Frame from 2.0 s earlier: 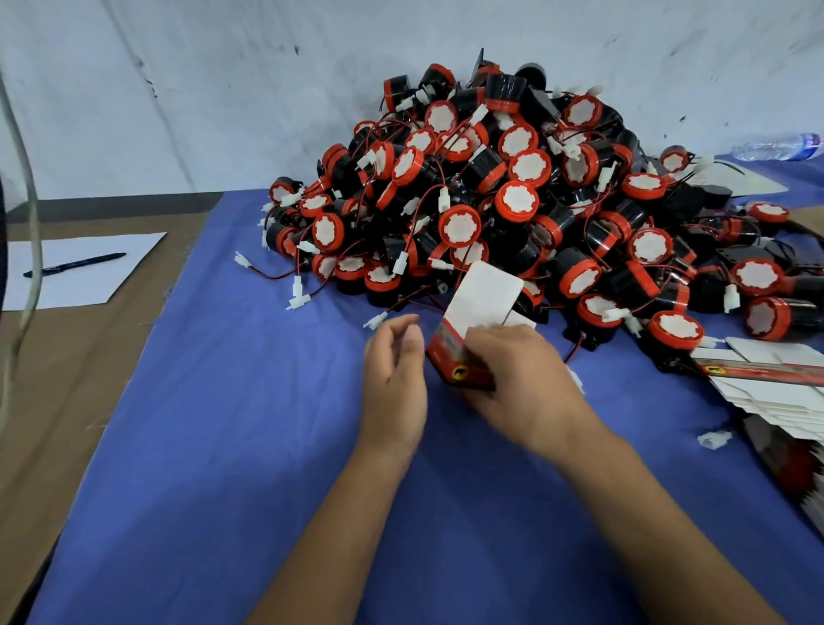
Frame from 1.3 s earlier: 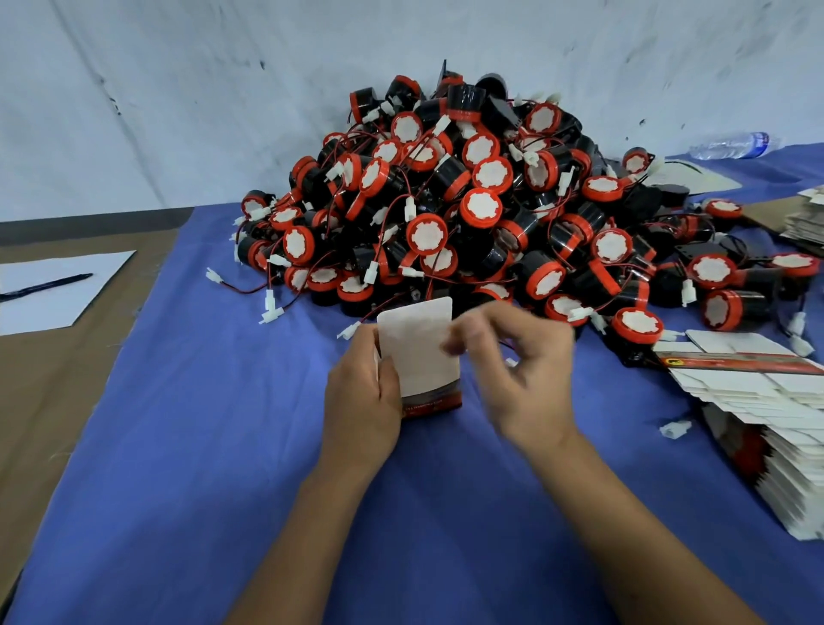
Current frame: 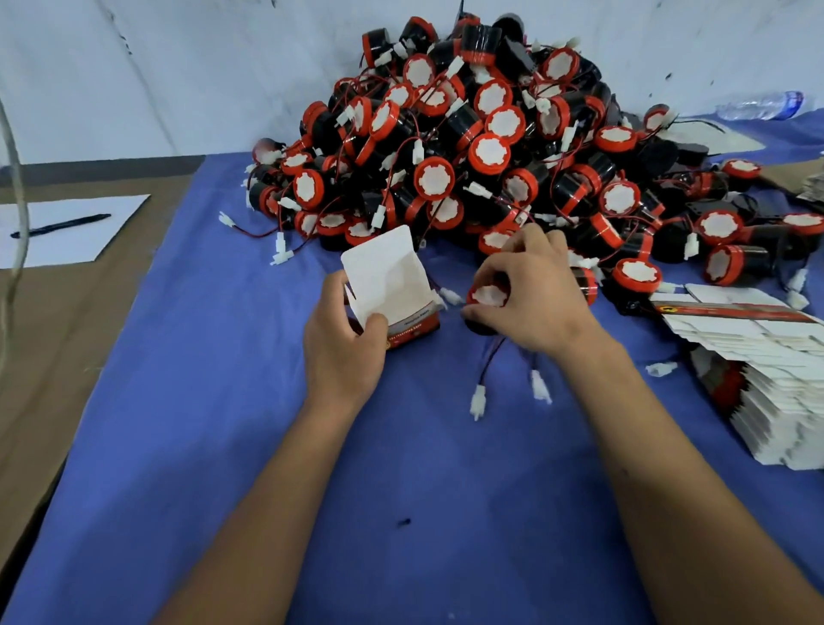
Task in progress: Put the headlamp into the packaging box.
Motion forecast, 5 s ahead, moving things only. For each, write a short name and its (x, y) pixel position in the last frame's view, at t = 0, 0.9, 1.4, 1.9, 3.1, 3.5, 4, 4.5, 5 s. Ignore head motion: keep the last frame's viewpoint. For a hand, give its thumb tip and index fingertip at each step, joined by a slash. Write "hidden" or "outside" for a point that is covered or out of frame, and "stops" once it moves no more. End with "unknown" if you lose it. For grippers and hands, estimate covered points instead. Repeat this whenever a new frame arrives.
red and white packaging box: (393, 296) (394, 293) (367, 236) (367, 236) (367, 236) (367, 236) (367, 236) (383, 245) (392, 264)
black and red wired headlamp: hidden hidden hidden hidden hidden hidden hidden (557, 259) (576, 268)
black and red wired headlamp: (488, 307) (483, 253) (446, 268) (401, 269) (421, 277) (447, 289) (430, 284) (481, 268) (481, 268)
black and red wired headlamp: hidden (517, 259) (493, 269) (460, 235) (474, 252) (487, 265) (494, 249) (598, 319) (598, 319)
left hand: (372, 317)/(368, 285) (365, 306)/(371, 290) (441, 251)/(414, 225) (414, 251)/(428, 241) (427, 250)/(431, 237) (449, 287)/(424, 242) (434, 288)/(409, 255) (402, 287)/(393, 264) (410, 300)/(397, 298)
right hand: (462, 309)/(479, 280) (470, 274)/(496, 242) (444, 292)/(467, 227) (481, 229)/(459, 223) (491, 227)/(453, 228) (492, 228)/(468, 236) (465, 256)/(470, 224) (537, 245)/(558, 211) (553, 285)/(588, 236)

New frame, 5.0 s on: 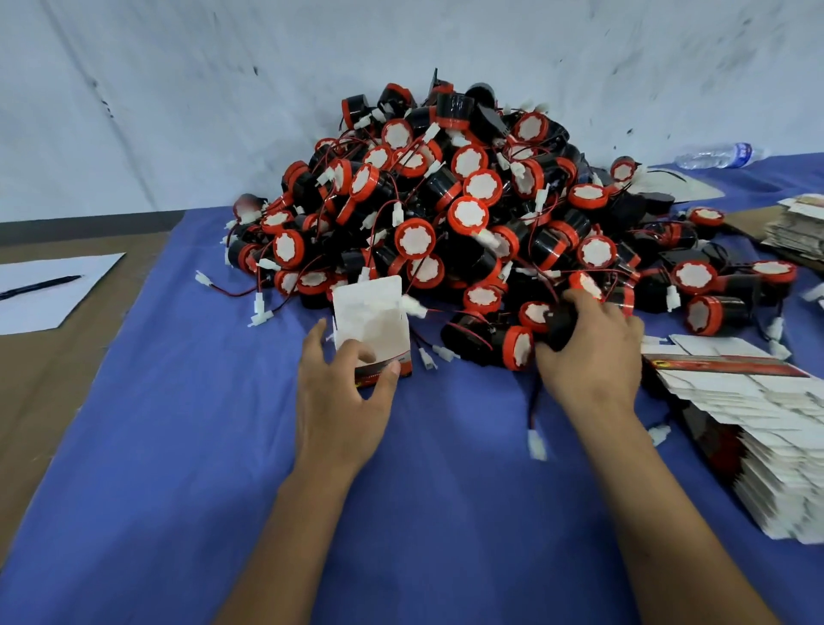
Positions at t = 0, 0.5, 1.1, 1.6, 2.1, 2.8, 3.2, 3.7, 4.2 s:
red and white packaging box: (373, 335) (388, 378) (305, 373) (391, 393) (411, 393) (372, 409) (376, 388) (382, 401) (367, 384)
black and red wired headlamp: (561, 325) (522, 288) (394, 365) (482, 316) (522, 288) (380, 355) (395, 331) (367, 363) (377, 350)
left hand: (394, 365)/(381, 363) (364, 381)/(358, 358) (264, 386)/(258, 354) (353, 394)/(361, 368) (361, 394)/(380, 364) (365, 382)/(376, 353) (357, 384)/(372, 345) (373, 385)/(365, 341) (371, 372)/(364, 330)
right hand: (540, 343)/(571, 293) (531, 264)/(519, 245) (353, 400)/(385, 347) (442, 332)/(478, 294) (477, 289)/(510, 276) (348, 386)/(391, 325) (415, 287)/(388, 313) (343, 401)/(360, 354) (357, 377)/(384, 329)

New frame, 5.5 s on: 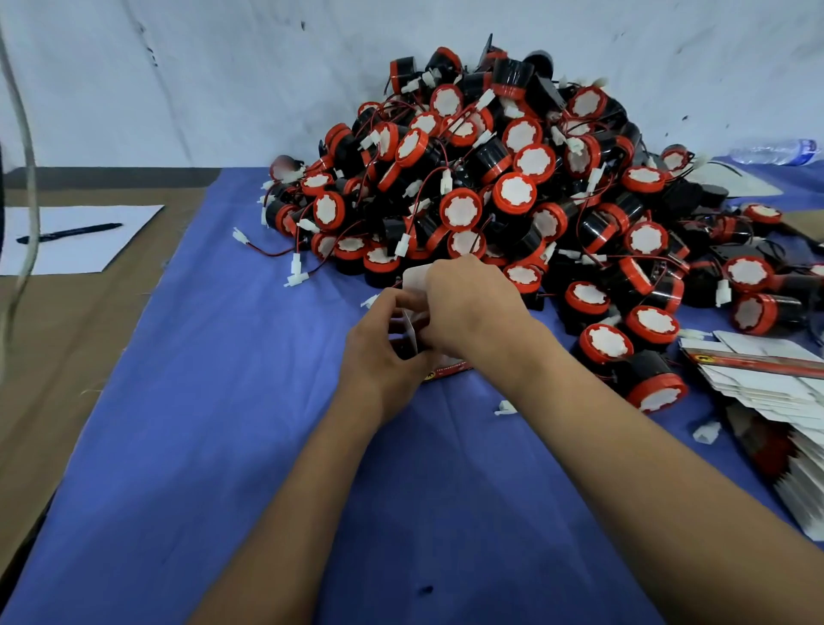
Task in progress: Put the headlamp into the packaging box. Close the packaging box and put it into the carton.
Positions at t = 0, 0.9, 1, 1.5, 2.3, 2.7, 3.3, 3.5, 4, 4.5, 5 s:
red and white packaging box: (427, 345) (450, 334) (445, 335) (432, 311) (443, 328) (445, 325) (446, 320) (443, 317) (460, 337) (440, 347) (444, 361)
left hand: (442, 347)/(428, 310) (435, 330)/(395, 266) (435, 329)/(386, 268) (435, 323)/(396, 283) (428, 328)/(419, 315) (438, 342)/(430, 322) (451, 364)/(436, 318) (444, 364)/(431, 315) (415, 308)/(425, 313) (424, 328)/(428, 302) (409, 380)/(429, 352)
right hand: (432, 316)/(423, 306) (486, 291)/(479, 289) (476, 304)/(466, 297) (437, 319)/(428, 316) (432, 323)/(419, 322) (431, 315)/(418, 326) (436, 349)/(432, 365) (436, 349)/(427, 357) (542, 244)/(519, 253) (443, 335)/(437, 302) (452, 380)/(443, 338)

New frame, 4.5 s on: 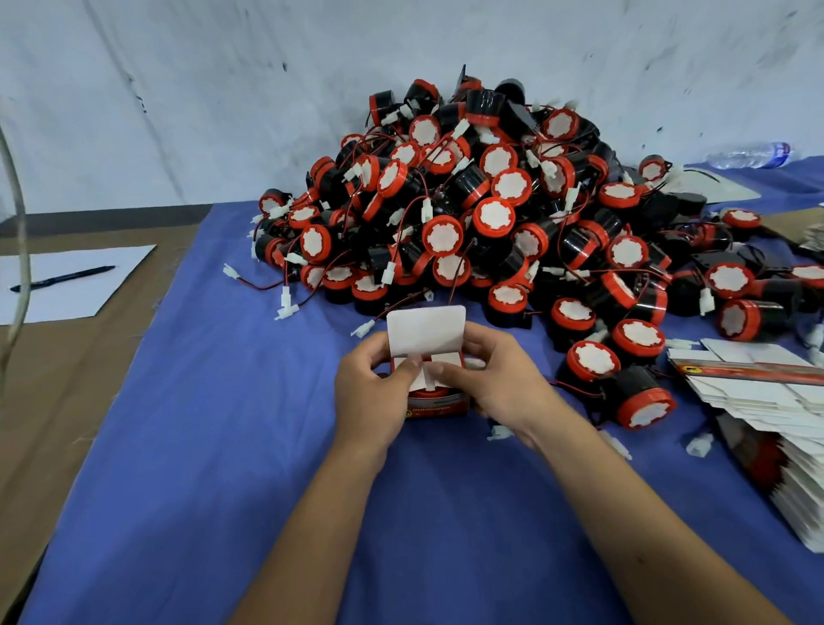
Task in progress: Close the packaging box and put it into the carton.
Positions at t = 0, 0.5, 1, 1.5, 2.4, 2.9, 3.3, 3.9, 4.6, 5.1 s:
red and white packaging box: (429, 374) (432, 388) (428, 390) (439, 395) (433, 392) (434, 387) (426, 381) (426, 377) (432, 373) outside
left hand: (412, 355)/(415, 329) (399, 410)/(418, 380) (405, 372)/(420, 355) (443, 418)/(433, 369) (429, 425)/(426, 349) (436, 403)/(426, 349) (445, 405)/(427, 351) (406, 382)/(408, 368) (416, 393)/(407, 390) outside/(782, 342)
right hand: (430, 362)/(423, 330) (442, 406)/(431, 364) (435, 394)/(423, 368) (443, 413)/(435, 372) (439, 378)/(428, 356) (424, 419)/(416, 356) (426, 376)/(409, 350) (443, 380)/(433, 369) (450, 397)/(440, 383) outside

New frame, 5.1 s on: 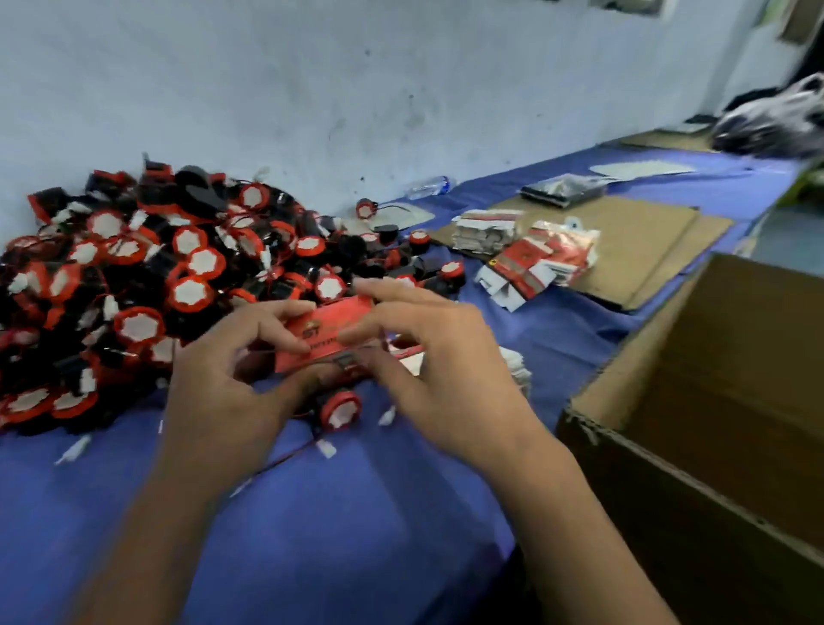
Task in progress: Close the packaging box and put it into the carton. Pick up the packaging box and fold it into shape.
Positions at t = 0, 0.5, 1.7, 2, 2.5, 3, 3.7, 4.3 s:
red and white packaging box: (328, 339) (753, 495) hidden hidden hidden hidden hidden hidden
red and white packaging box: (409, 356) (409, 356) (470, 342) (416, 317) (188, 393) (132, 451) (207, 413) (167, 422)
left hand: (347, 369)/(306, 354) (742, 485)/(765, 467) (381, 365)/(388, 368) (411, 347)/(382, 283) (105, 417)/(118, 413) (89, 439)/(96, 444) (164, 452)/(140, 398) (147, 451)/(126, 410)
right hand: (370, 349)/(343, 333) outside (423, 358)/(416, 359) (457, 314)/(445, 318) (240, 365)/(232, 360) (97, 530)/(141, 372) (180, 373)/(156, 412) (168, 379)/(161, 358)

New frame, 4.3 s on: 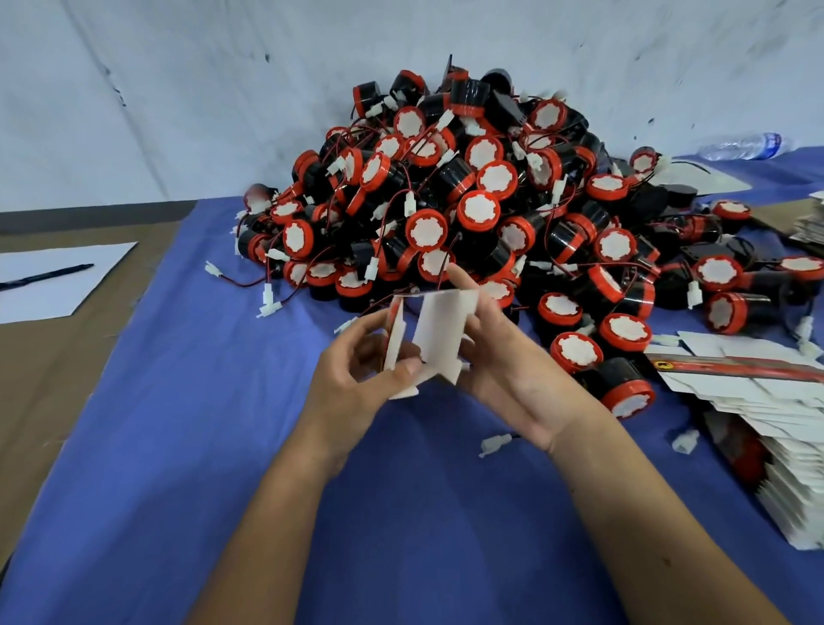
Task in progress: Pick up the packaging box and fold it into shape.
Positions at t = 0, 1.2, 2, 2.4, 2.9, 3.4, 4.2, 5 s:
red and white packaging box: (427, 338) (432, 337) (403, 355) (414, 326) (377, 340) (394, 341) (444, 337) (426, 322)
left hand: (418, 363)/(403, 312) (421, 339)/(400, 299) (393, 325)/(408, 324) (412, 333)/(361, 270) (365, 305)/(364, 293) (395, 335)/(371, 282) (409, 362)/(415, 292) (433, 343)/(396, 296)
right hand: (475, 297)/(445, 270) (454, 323)/(469, 337) (422, 334)/(457, 371) (442, 344)/(431, 287) (381, 395)/(412, 386) (384, 363)/(392, 331) (437, 330)/(420, 321) (413, 383)/(399, 372)

